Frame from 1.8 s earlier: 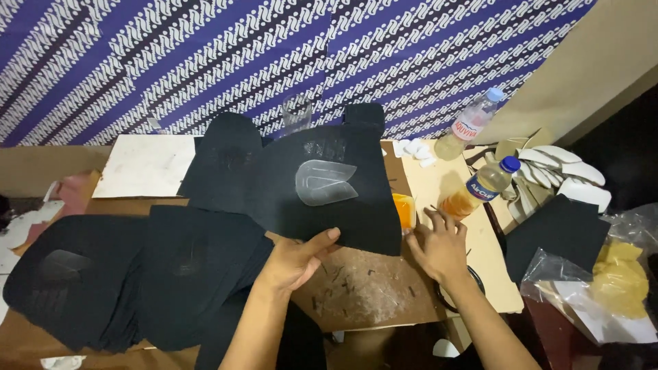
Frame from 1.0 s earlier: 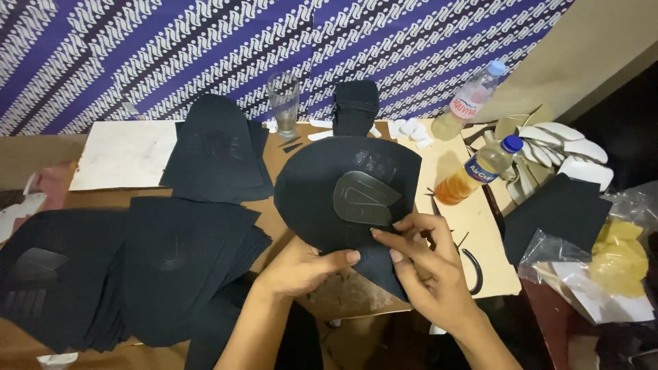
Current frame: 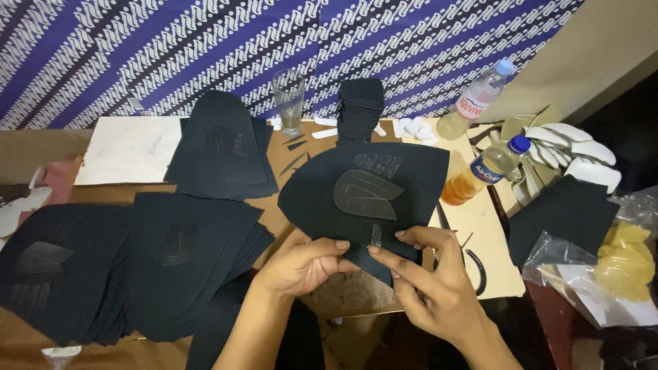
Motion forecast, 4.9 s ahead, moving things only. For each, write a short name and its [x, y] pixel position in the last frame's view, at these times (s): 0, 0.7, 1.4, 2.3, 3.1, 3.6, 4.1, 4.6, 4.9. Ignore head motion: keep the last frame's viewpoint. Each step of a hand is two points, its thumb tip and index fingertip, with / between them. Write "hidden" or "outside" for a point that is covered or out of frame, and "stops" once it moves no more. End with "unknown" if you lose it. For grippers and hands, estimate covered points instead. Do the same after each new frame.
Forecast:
black fabric shoe upper with glossy emblem: [364, 200] [354, 197] [348, 196] [351, 199] [349, 197] [354, 199] [348, 199] stops
left hand: [346, 242]/[369, 242] [355, 246]/[370, 220] [354, 243]/[369, 217] [360, 247]/[375, 233] [353, 247]/[364, 238] [362, 248]/[348, 268] [363, 249]/[342, 265] [363, 248]/[373, 250] [363, 249]/[329, 273]
right hand: [405, 266]/[376, 250] [390, 255]/[379, 227] [383, 258]/[373, 230] [400, 262]/[392, 219] [387, 273]/[372, 233] [395, 274]/[388, 233] [374, 262]/[364, 224] [378, 259]/[368, 226] [376, 258]/[365, 229]

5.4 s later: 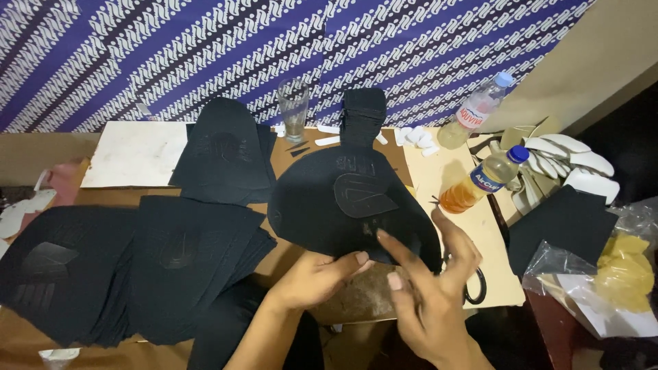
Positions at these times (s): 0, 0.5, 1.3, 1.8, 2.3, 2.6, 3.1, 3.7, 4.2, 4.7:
black fabric shoe upper with glossy emblem: [352, 203] [349, 201] [348, 196] [318, 187] [321, 186] [319, 183] [342, 198] [355, 213] stops
left hand: [365, 253]/[333, 279] [365, 250]/[364, 267] [356, 245]/[361, 241] [312, 204]/[306, 200] [315, 204]/[312, 209] [317, 201]/[322, 216] [351, 226]/[354, 202] [372, 256]/[378, 248] [372, 256]/[378, 253] [370, 255]/[378, 233]
right hand: [399, 274]/[384, 237] [385, 279]/[368, 240] [439, 288]/[435, 253] [406, 217]/[403, 209] [408, 222]/[406, 219] [413, 229]/[415, 228] [460, 226]/[457, 208] [408, 252]/[385, 240] [407, 260]/[386, 240] [403, 266]/[384, 243]

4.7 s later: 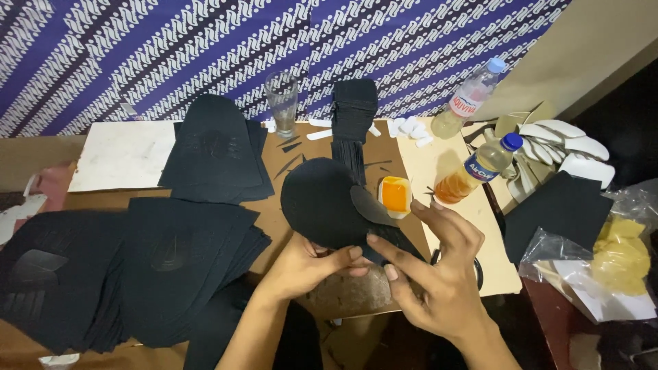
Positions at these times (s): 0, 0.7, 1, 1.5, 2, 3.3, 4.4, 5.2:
black fabric shoe upper with glossy emblem: [344, 210] [360, 211] [384, 232] [377, 218] [361, 195] [194, 155] [194, 155] hidden
black fabric shoe upper piece: [180, 261] [180, 261] [180, 261] [180, 261] [180, 261] [180, 261] [282, 221] [206, 149]
left hand: [360, 252]/[368, 229] [346, 254]/[351, 224] [339, 270]/[345, 242] [322, 204]/[315, 168] [297, 197]/[306, 164] [192, 223]/[207, 168] [276, 232]/[275, 218] [200, 174]/[195, 173]
right hand: [392, 263]/[373, 240] [491, 226]/[498, 169] [464, 232]/[476, 166] [440, 224]/[529, 168] [437, 226]/[507, 182] [381, 228]/[440, 172] [311, 251]/[369, 194] [372, 243]/[406, 185]

